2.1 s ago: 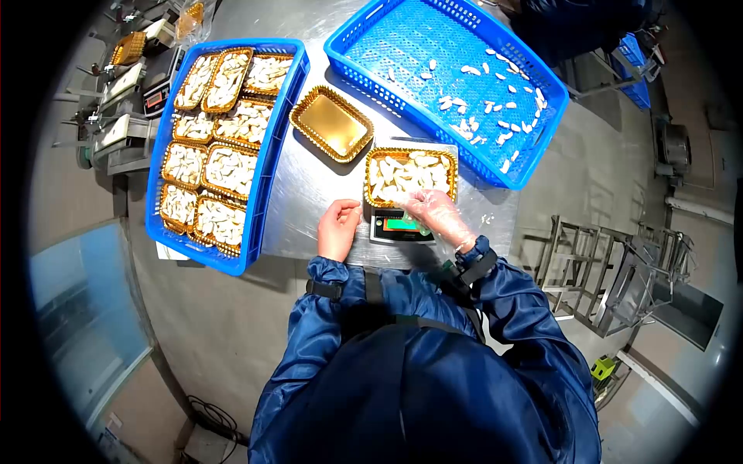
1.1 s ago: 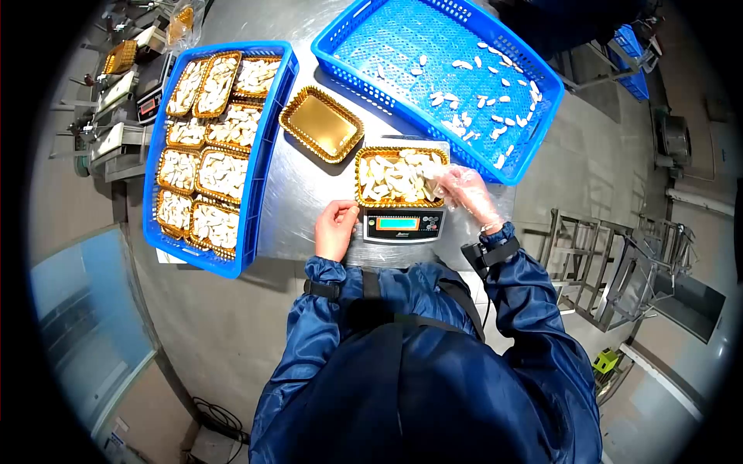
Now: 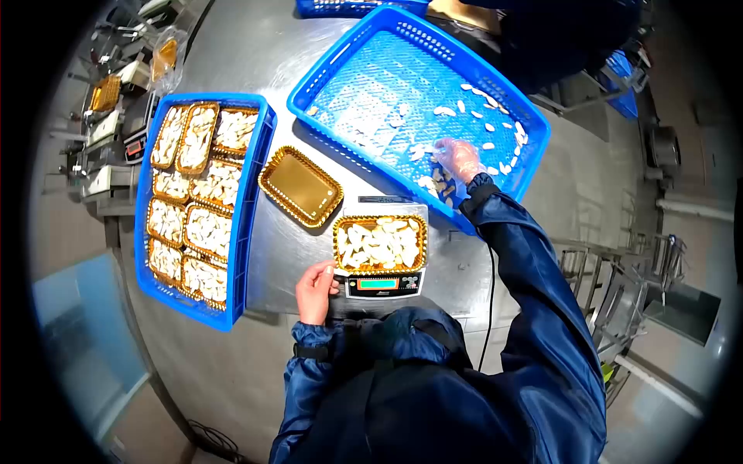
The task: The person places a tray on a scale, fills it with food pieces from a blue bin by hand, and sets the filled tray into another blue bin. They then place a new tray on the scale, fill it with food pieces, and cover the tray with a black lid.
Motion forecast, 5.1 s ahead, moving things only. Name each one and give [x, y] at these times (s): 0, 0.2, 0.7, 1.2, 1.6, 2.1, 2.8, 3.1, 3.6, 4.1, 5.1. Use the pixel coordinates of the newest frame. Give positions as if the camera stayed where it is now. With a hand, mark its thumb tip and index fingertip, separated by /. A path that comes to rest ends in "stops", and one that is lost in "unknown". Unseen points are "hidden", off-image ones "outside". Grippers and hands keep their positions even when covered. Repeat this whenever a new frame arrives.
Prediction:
small pale food slice: [340, 273] [337, 273] [344, 277] [351, 287] [355, 245] hidden hidden hidden hidden hidden hidden
small pale food slice: hidden hidden hidden [423, 148] [422, 189] [406, 255] [386, 281] [364, 266] hidden hidden hidden
left hand: [329, 265]/[333, 259] [326, 265]/[327, 261] [333, 268]/[334, 264] [341, 276]/[340, 268] [360, 249]/[350, 244] [355, 252]/[351, 250] [385, 275]/[383, 272] [356, 261]/[360, 255] [335, 256]/[327, 239] [333, 256]/[329, 245] [321, 256]/[319, 251]
right hand: [435, 150]/[437, 144] [419, 152]/[416, 148] [419, 167]/[414, 157] [427, 158]/[427, 154] [424, 176]/[428, 178] [408, 253]/[418, 250] [391, 293]/[385, 291] [456, 214]/[452, 205] [418, 263]/[414, 258] [417, 267]/[418, 264] [456, 191]/[461, 192]

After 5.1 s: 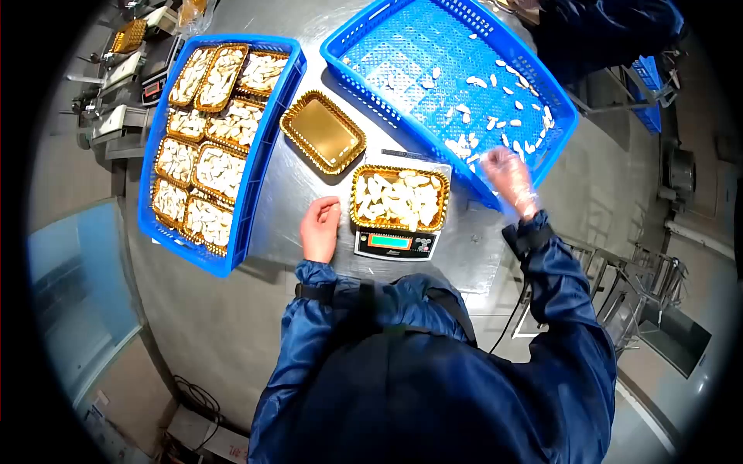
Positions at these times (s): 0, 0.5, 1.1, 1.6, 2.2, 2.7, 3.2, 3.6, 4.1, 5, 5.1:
small pale food slice: [472, 159] [435, 187] hidden hidden hidden hidden hidden hidden hidden hidden hidden
thick pale food slice: hidden hidden hidden hidden [385, 191] [383, 208] [378, 215] [378, 220] [350, 218] hidden hidden
left hand: [336, 203]/[335, 198] [332, 213]/[333, 207] [329, 215]/[330, 209] [330, 217]/[329, 211] [342, 208]/[342, 203] [370, 207]/[378, 200] [369, 212]/[375, 202] [370, 219]/[374, 209] [338, 217]/[343, 208] [383, 217]/[385, 185] [381, 214]/[382, 180]
right hand: [483, 156]/[488, 158] [436, 187]/[439, 184] [395, 207]/[406, 199] [378, 189]/[383, 182] [398, 181]/[390, 183] [391, 203]/[385, 195] [391, 219]/[387, 214] [396, 219]/[388, 225] [455, 204]/[445, 203] [435, 186]/[434, 180] [423, 185]/[421, 177]

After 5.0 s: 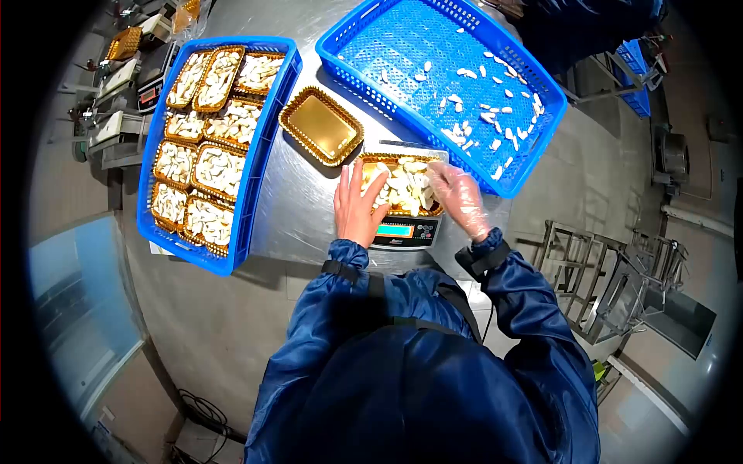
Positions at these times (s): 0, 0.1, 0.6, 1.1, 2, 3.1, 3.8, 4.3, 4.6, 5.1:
left hand: [384, 204]/[385, 171] [383, 201]/[382, 167] [388, 197]/[387, 169] [389, 193]/[388, 168] [399, 198]/[397, 188] [406, 208]/[412, 198] [410, 215]/[407, 183] [404, 216]/[401, 185] [390, 205]/[379, 173] [366, 188]/[361, 168]
right hand: [434, 169]/[432, 164] [422, 170]/[420, 162] [403, 189]/[401, 182] [413, 194]/[413, 183] [420, 200]/[422, 192] [427, 197]/[431, 196] [418, 184]/[426, 180] [416, 177]/[424, 175] [419, 167]/[424, 171] [395, 173]/[401, 170]

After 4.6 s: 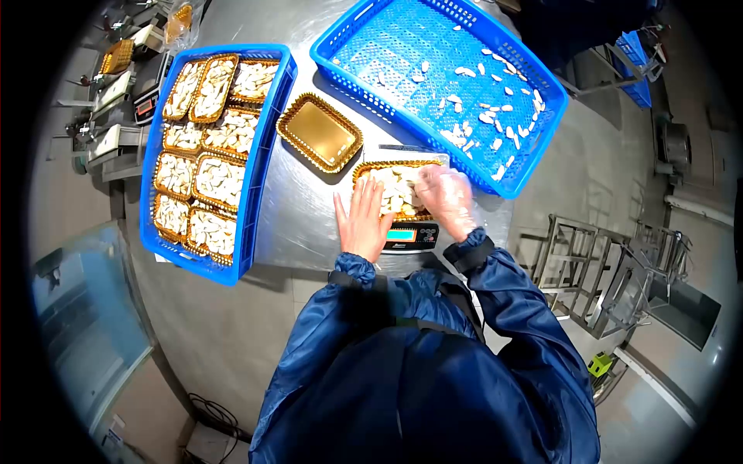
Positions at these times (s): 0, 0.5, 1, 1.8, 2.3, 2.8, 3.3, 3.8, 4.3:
left hand: [391, 211]/[379, 179] [367, 195]/[362, 175] [376, 202]/[366, 176] [370, 204]/[375, 189] [372, 203]/[368, 179] [381, 192]/[379, 168] [369, 198]/[372, 175] [361, 203]/[360, 178] [373, 200]/[369, 174]
right hand: [419, 173]/[425, 175] [396, 179]/[401, 176] [375, 175]/[385, 174] [390, 207]/[400, 206] [387, 182]/[388, 178] [402, 207]/[406, 204] [392, 195]/[400, 191] [387, 194]/[389, 188] [397, 169]/[404, 168]

